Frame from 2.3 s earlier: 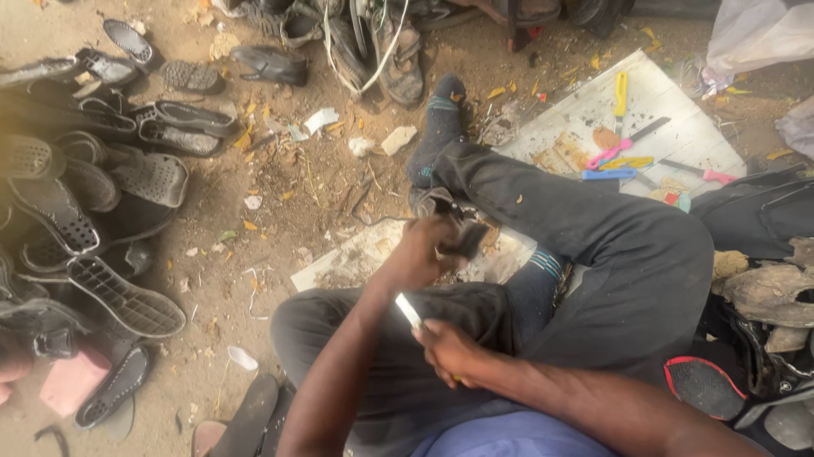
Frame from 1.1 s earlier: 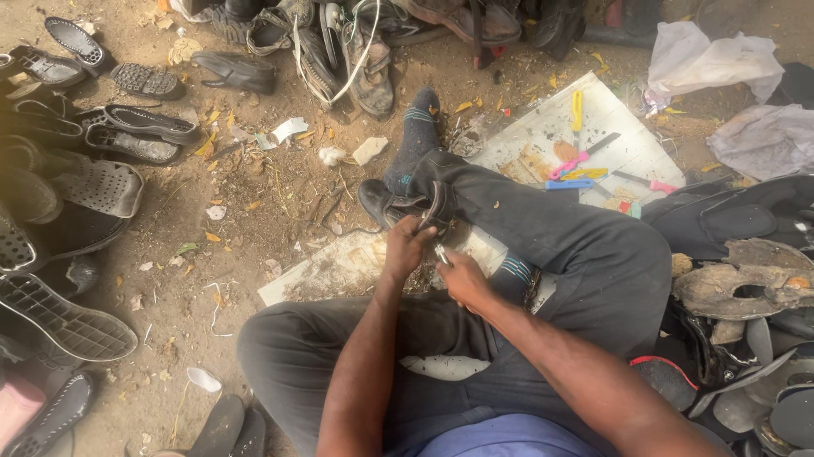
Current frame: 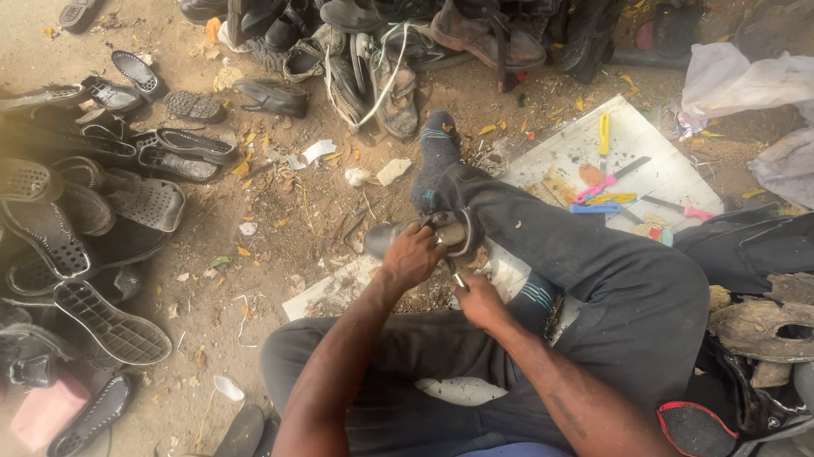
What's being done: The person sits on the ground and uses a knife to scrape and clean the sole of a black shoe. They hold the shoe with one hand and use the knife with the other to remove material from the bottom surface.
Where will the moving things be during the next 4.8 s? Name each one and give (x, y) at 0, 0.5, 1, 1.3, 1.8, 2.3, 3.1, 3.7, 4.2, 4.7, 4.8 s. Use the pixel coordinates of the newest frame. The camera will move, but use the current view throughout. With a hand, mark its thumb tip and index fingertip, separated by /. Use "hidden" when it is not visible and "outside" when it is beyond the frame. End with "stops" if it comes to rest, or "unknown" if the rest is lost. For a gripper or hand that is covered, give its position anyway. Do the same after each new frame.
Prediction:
yellow-handled knife: (459, 281) (452, 264) (445, 284) (436, 311) (456, 301) (449, 288) (446, 312) (443, 331) (418, 242) stops
black leather shoe: (422, 237) (418, 238) (408, 239) (407, 233) (413, 240) (418, 242) (425, 239) (421, 247) (394, 258) stops
left hand: (438, 256)/(437, 252) (432, 238)/(432, 233) (427, 238)/(426, 232) (420, 232)/(422, 227) (424, 222)/(425, 219) (435, 240)/(433, 234) (424, 229)/(431, 225) (410, 228)/(403, 230) (409, 238)/(395, 234) (414, 238)/(403, 241) (412, 239)/(402, 243)
right hand: (453, 286)/(453, 273) (448, 270)/(446, 258) (441, 291)/(443, 283) (433, 315)/(433, 295) (453, 308)/(452, 304) (447, 296)/(447, 291) (434, 320)/(435, 322) (436, 341)/(440, 325) (428, 251)/(426, 230) stops

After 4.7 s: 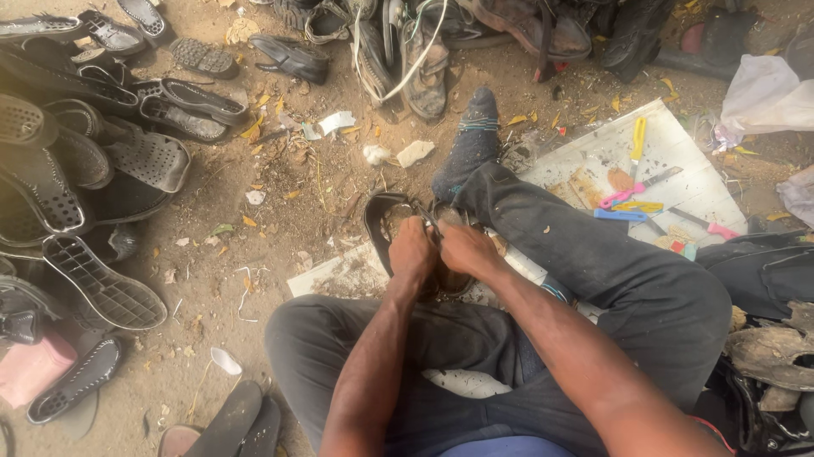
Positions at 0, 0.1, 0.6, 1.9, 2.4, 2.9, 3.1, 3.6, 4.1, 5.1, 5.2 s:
yellow-handled knife: (435, 228) (435, 228) (448, 283) (465, 275) (491, 281) (483, 239) (456, 246) (448, 244) (446, 246) (460, 237) (462, 236)
black leather shoe: (413, 244) (414, 244) (413, 243) (433, 216) (481, 238) (342, 204) hidden hidden hidden hidden hidden
worn tan shoe: (369, 67) (369, 67) (369, 67) (369, 67) (369, 67) (369, 67) (369, 67) (369, 67) (400, 146) (396, 229) (394, 226)
dusty black laced shoe: (390, 44) (390, 44) (390, 44) (390, 44) (390, 44) (390, 44) (390, 44) (390, 44) (403, 119) stops
left hand: (433, 226)/(420, 228) (431, 227)/(420, 230) (413, 225)/(403, 227) (439, 198)/(435, 198) (496, 230)/(473, 225) (300, 229)/(322, 240) (215, 137)/(229, 132) (376, 62)/(337, 40) (423, 145)/(398, 140) (392, 246)/(372, 240) (406, 242)/(376, 226)
right hand: (453, 245)/(447, 224) (452, 244)/(445, 223) (456, 298)/(456, 279) (473, 293)/(467, 276) (486, 288)/(479, 269) (484, 262)/(486, 241) (463, 265)/(462, 249) (455, 260)/(455, 243) (452, 262)/(453, 247) (459, 248)/(457, 237) (462, 251)/(459, 243)

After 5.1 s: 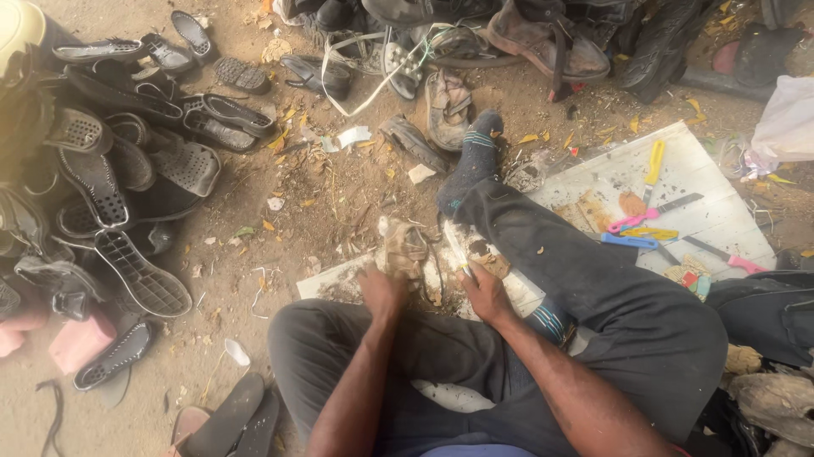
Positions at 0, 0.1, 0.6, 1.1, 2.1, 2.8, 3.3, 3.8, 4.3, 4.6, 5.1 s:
yellow-handled knife: (464, 264) (466, 263) (489, 266) (473, 274) (471, 268) (464, 274) (437, 250) (443, 279) (470, 249) (510, 256) (483, 280)
worn tan shoe: (403, 251) (401, 250) (445, 259) (437, 263) (434, 262) (426, 258) (422, 249) (427, 253) (429, 256) (432, 247) (429, 243)
left hand: (397, 268)/(380, 262) (410, 266)/(382, 248) (461, 260)/(443, 231) (444, 254)/(442, 248) (440, 250)/(437, 255) (426, 241)/(419, 238) (425, 243)/(420, 238) (418, 244)/(414, 241) (448, 254)/(420, 239) (464, 270)/(456, 252) (456, 271)/(445, 265)
right hand: (462, 276)/(462, 264) (465, 278)/(464, 270) (485, 293)/(486, 271) (476, 292)/(478, 274) (479, 284)/(473, 271) (469, 289)/(465, 268) (446, 275)/(443, 246) (444, 294)/(445, 266) (475, 274)/(480, 244) (503, 279)/(512, 251) (488, 293)/(484, 267)

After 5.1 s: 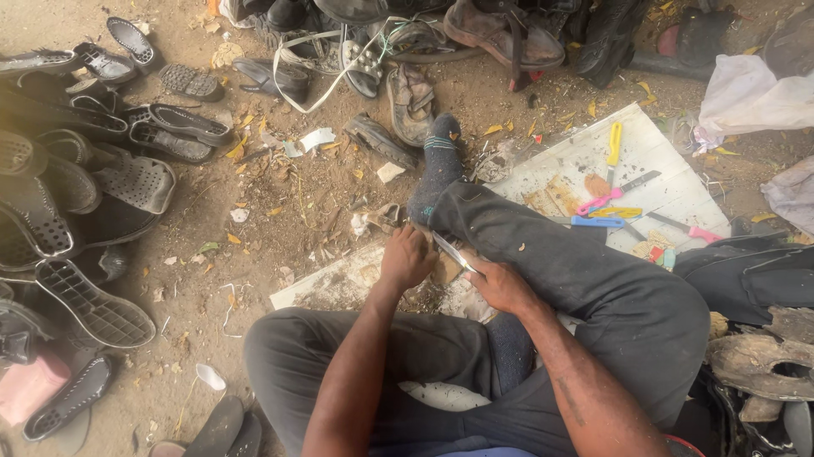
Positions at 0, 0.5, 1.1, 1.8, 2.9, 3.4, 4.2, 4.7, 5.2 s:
yellow-handled knife: (460, 259) (446, 244) (435, 245) (442, 280) (418, 261) (427, 267) (449, 299) (436, 277) (444, 289)
worn tan shoe: (404, 228) (401, 223) (399, 225) (399, 231) (399, 232) (394, 229) (411, 228) (427, 227) (417, 222)
left hand: (433, 254)/(422, 249) (432, 251)/(420, 247) (421, 253)/(420, 250) (424, 256)/(411, 256) (392, 245)/(396, 244) (384, 246)/(380, 249) (385, 202)/(376, 193) (522, 229)/(507, 200) (411, 191)/(408, 183)
right hand: (467, 272)/(461, 247) (459, 257)/(450, 234) (451, 261)/(445, 237) (447, 294)/(444, 266) (424, 280)/(423, 254) (437, 290)/(434, 263) (456, 315)/(450, 287) (448, 303)/(449, 290) (451, 305)/(446, 280)

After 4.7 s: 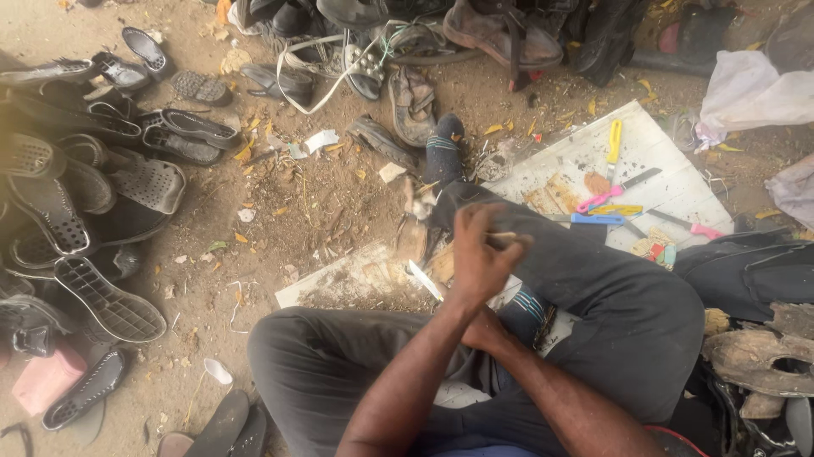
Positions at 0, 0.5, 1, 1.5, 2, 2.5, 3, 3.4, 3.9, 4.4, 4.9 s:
yellow-handled knife: (430, 284) (436, 296) (436, 297) (458, 296) (444, 294) (442, 293) (452, 267) (441, 278) (400, 266) (403, 278) (401, 278)
worn tan shoe: (413, 235) (412, 230) (410, 181) (423, 243) (96, 178) hidden hidden hidden hidden hidden hidden
dusty black laced shoe: (385, 146) (385, 146) (385, 146) (385, 146) (385, 146) (366, 161) (381, 262) (393, 240) stops
left hand: (506, 236)/(491, 208) (406, 200)/(404, 192) (409, 183)/(420, 186) (430, 238)/(408, 226) (234, 191)/(210, 182) (385, 176)/(381, 166) (384, 269)/(372, 262) (380, 259)/(374, 260) (379, 268)/(379, 270) (377, 276)/(382, 271) (384, 270)/(383, 271)
right hand: (441, 310)/(443, 297) (443, 312)/(439, 287) (440, 310)/(435, 282) (458, 309)/(458, 280) (450, 313)/(448, 280) (446, 307)/(444, 277) (454, 290)/(457, 260) (445, 301)/(445, 269) (416, 286)/(414, 262) (414, 302)/(414, 276) (419, 305)/(416, 280)

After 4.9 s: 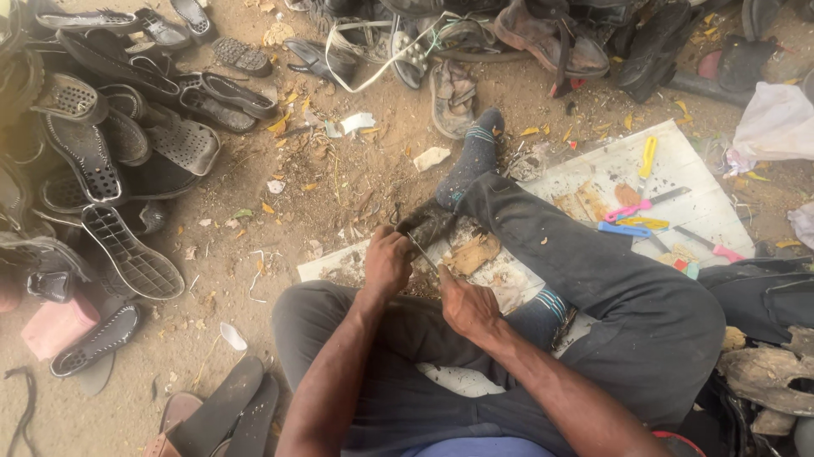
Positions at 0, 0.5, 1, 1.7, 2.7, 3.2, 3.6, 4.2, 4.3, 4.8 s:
yellow-handled knife: (430, 261) (438, 297) (447, 274) (445, 265) (473, 318) (468, 305) (467, 303) (484, 297) (490, 291) (475, 263)
dusty black laced shoe: (421, 228) (417, 232) (428, 233) (438, 242) (458, 245) (467, 252) (471, 253) (470, 242) (459, 245) (429, 242)
left hand: (413, 252)/(412, 253) (408, 251)/(405, 251) (420, 259)/(413, 259) (440, 266)/(439, 263) (465, 260)/(467, 261) (471, 256)/(474, 258) (473, 243)/(478, 242) (466, 264)/(469, 262) (467, 266)/(466, 262) (448, 238)/(446, 243)
right hand: (445, 290)/(444, 266) (447, 313)/(447, 289) (457, 295)/(457, 271) (453, 279)/(447, 271) (470, 321)/(471, 308) (466, 323)/(475, 307) (460, 309)/(467, 299) (478, 301)/(482, 289) (484, 296)/(483, 281) (473, 278)/(470, 260)

